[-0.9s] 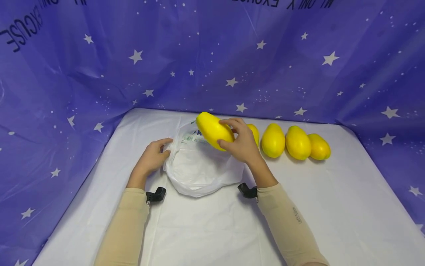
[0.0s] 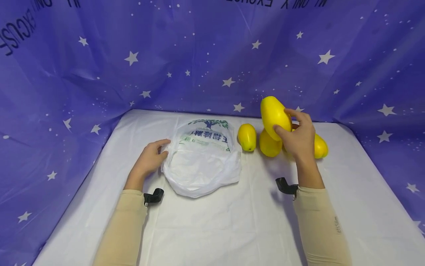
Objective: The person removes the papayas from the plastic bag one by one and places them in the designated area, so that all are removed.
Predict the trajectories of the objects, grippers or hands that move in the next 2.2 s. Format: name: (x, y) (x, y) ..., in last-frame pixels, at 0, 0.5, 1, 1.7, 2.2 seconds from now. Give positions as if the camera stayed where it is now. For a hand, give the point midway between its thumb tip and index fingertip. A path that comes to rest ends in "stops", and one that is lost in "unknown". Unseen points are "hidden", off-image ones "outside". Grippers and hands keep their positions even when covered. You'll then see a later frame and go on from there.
large yellow papaya: (276, 118) (308, 121) (336, 127) (342, 145) (341, 150)
right hand: (280, 117) (314, 120) (342, 125) (349, 141) (348, 145)

